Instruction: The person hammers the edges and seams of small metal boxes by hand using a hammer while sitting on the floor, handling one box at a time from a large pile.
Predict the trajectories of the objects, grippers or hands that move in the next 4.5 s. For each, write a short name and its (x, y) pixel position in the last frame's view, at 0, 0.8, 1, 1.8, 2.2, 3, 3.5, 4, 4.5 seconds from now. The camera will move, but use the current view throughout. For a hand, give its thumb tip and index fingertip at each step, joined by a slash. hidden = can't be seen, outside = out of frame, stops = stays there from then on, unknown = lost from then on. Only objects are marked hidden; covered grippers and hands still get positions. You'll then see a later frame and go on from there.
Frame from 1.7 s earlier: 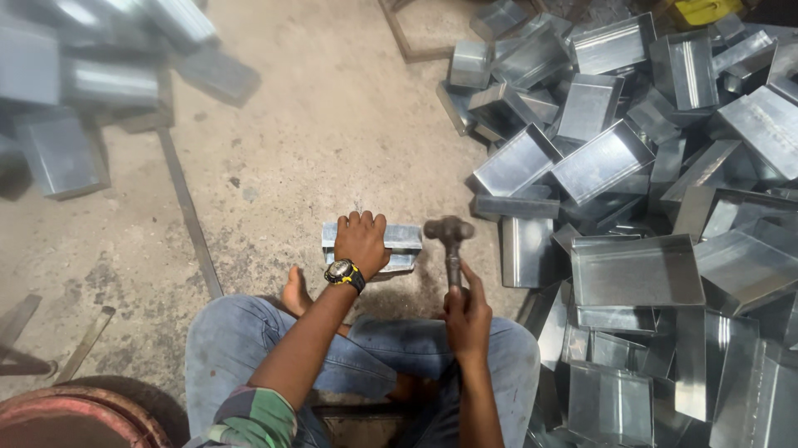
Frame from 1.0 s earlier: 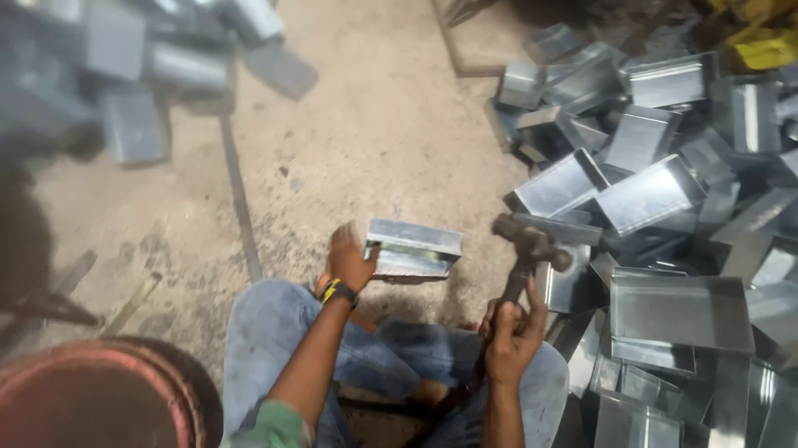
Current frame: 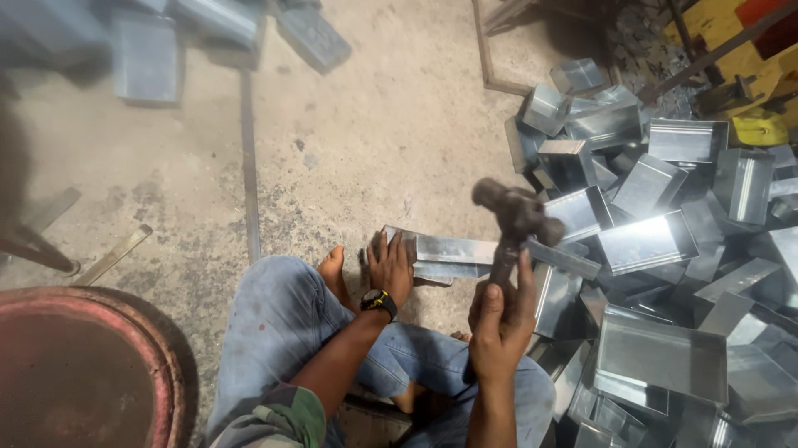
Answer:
ball-peen hammer: (509, 243) (447, 256) (441, 259) (535, 271) (521, 284) (552, 300) (482, 265) (489, 270) (688, 341)
small sheet-metal box: (451, 256) (458, 256) (457, 256) (434, 258) (436, 251) (410, 252) (411, 247) (410, 245) (469, 265)
left hand: (411, 265)/(403, 239) (410, 263)/(402, 235) (407, 260)/(402, 233) (428, 243)/(432, 234) (430, 239)/(432, 232) (416, 253)/(420, 238) (417, 249)/(420, 232) (414, 244)/(420, 233) (432, 272)/(433, 258)
right hand: (485, 285)/(511, 252) (448, 289)/(456, 258) (443, 297)/(450, 266) (513, 314)/(533, 284) (504, 327)/(523, 299) (536, 342)/(556, 318) (477, 301)/(488, 277) (488, 311)/(496, 287) (539, 333)/(581, 312)

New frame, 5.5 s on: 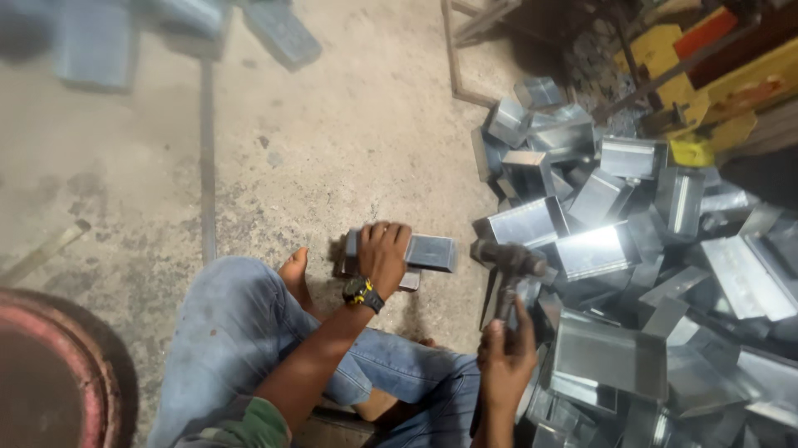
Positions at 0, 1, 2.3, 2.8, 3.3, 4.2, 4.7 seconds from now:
ball-peen hammer: (509, 284) (451, 279) hidden (413, 313) (447, 291) (474, 294) (458, 282)
small sheet-metal box: (405, 250) (381, 254) hidden hidden hidden hidden hidden
small sheet-metal box: (527, 225) (527, 225) (527, 225) (504, 289) (400, 263) (404, 238) (407, 242)
small sheet-metal box: (521, 259) (521, 259) (521, 259) (488, 242) (436, 228) stops
small sheet-metal box: hidden hidden (518, 258) (508, 267) (493, 258) stops
left hand: (397, 246)/(403, 236) (360, 263)/(363, 243) (483, 271)/(488, 249) (453, 281)/(454, 268) (352, 278)/(354, 271) (407, 239)/(398, 204) (409, 245)/(401, 208)
right hand: (492, 323)/(515, 297) (443, 305)/(457, 290) (414, 315)/(413, 310) (402, 312)/(419, 304) (437, 305)/(447, 292) (465, 328)/(481, 309) (457, 310)/(465, 302)

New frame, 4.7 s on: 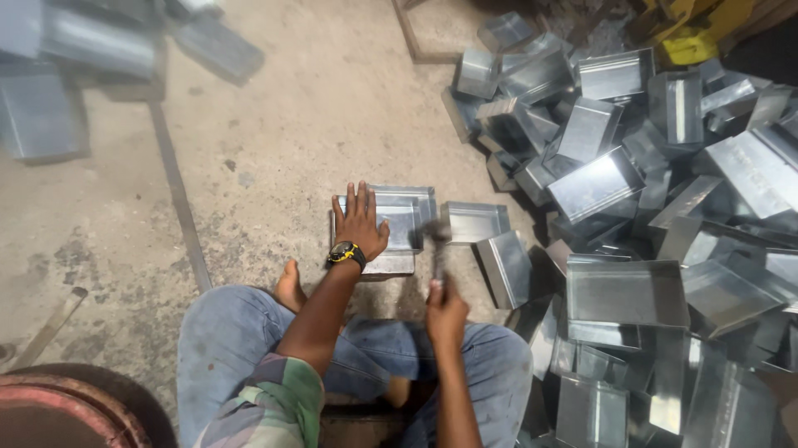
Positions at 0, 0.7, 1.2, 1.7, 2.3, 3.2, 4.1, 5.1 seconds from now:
ball-peen hammer: (439, 253) (429, 245) (480, 257) (526, 277) (521, 255) (461, 276) (468, 250) (469, 258)
small sheet-metal box: (378, 224) (374, 249) (400, 241) (384, 215) (384, 247) (383, 255) (389, 241) (389, 247)
left hand: (386, 225)/(371, 190) (383, 247)/(374, 209) (390, 250)/(395, 224) (396, 229)/(382, 186) (398, 264)/(383, 217) (384, 217)/(382, 217) (389, 237)/(391, 221) (350, 241)/(332, 210)
right hand: (441, 281)/(450, 271) (433, 270)/(440, 265) (470, 287)/(465, 282) (484, 297)/(491, 281) (482, 282)/(483, 268) (460, 290)/(471, 272) (463, 280)/(473, 261) (460, 294)/(464, 276)

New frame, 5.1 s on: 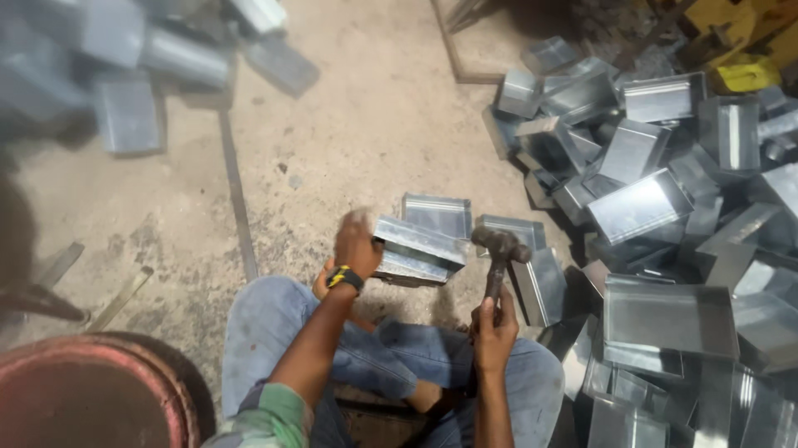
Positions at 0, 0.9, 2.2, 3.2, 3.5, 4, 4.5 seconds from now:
ball-peen hammer: (497, 265) (545, 256) (482, 230) (485, 252) (506, 235) (502, 247) (663, 291)
small sheet-metal box: (418, 249) (409, 238) (426, 224) (428, 234) (408, 227) (413, 235) (388, 239)
left hand: (381, 241)/(366, 210) (408, 230)/(410, 221) (384, 248)/(374, 226) (383, 239)/(383, 212) (391, 215)/(392, 208) (375, 237)/(377, 218) (400, 246)/(394, 225)
right hand: (485, 301)/(492, 283) (513, 304)/(540, 275) (452, 279)/(479, 239) (475, 293)/(494, 262) (488, 286)/(511, 252) (491, 292)/(512, 259) (595, 318)/(579, 284)

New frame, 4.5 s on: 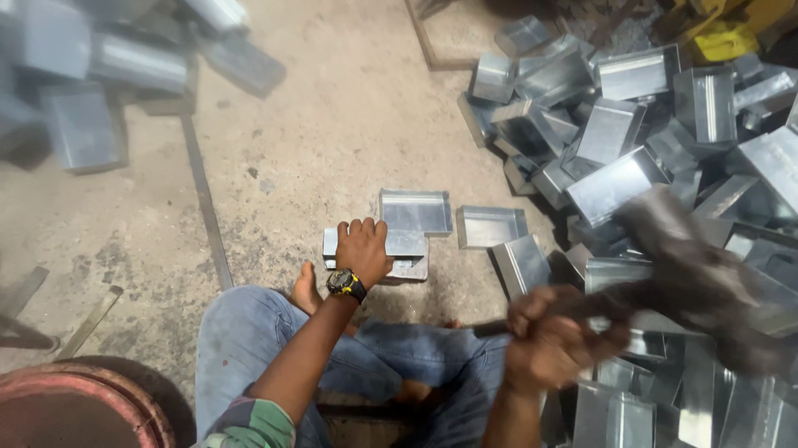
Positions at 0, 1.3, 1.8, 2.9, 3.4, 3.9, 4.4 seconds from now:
ball-peen hammer: (648, 292) (532, 265) (416, 236) (499, 285) (472, 279) (574, 266) (502, 241)
small sheet-metal box: (373, 246) (414, 235) (412, 234) (398, 255) (399, 238) stops
left hand: (385, 253)/(378, 233) (378, 256)/(371, 240) (384, 257)/(371, 236) (405, 251)/(407, 237) (357, 236)/(358, 215) (396, 223)/(399, 220) (397, 222)/(399, 220)
right hand: (581, 324)/(564, 287) (502, 321)/(539, 279) (423, 286)/(432, 248) (478, 324)/(501, 299) (462, 319)/(483, 291) (518, 302)/(553, 288) (479, 286)/(500, 252)

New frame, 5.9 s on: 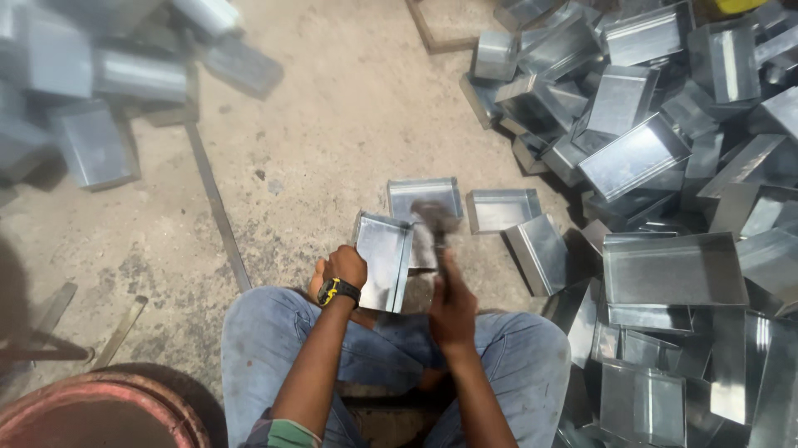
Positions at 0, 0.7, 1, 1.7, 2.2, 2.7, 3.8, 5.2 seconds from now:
ball-peen hammer: (440, 243) (502, 256) (488, 256) (452, 239) (409, 255) (433, 259) (483, 248) (477, 287)
small sheet-metal box: (380, 263) (406, 244) (405, 237) (407, 289) (406, 296) (413, 287) (380, 256) hidden
small sheet-metal box: (423, 199) (423, 199) (423, 199) (423, 199) (423, 199) (423, 199) (423, 199) (411, 211)
left hand: (356, 249)/(354, 259) (369, 257)/(368, 232) (368, 257)/(366, 231) (391, 268)/(404, 282) (395, 266)/(409, 279) (394, 266)/(396, 277) (357, 252)/(356, 238) (367, 216)/(355, 221)
right hand: (441, 280)/(452, 252) (486, 306)/(506, 271) (475, 307)/(491, 275) (448, 284)/(464, 250) (426, 294)/(431, 261) (443, 298)/(452, 262) (481, 290)/(492, 264) (468, 315)/(484, 294)

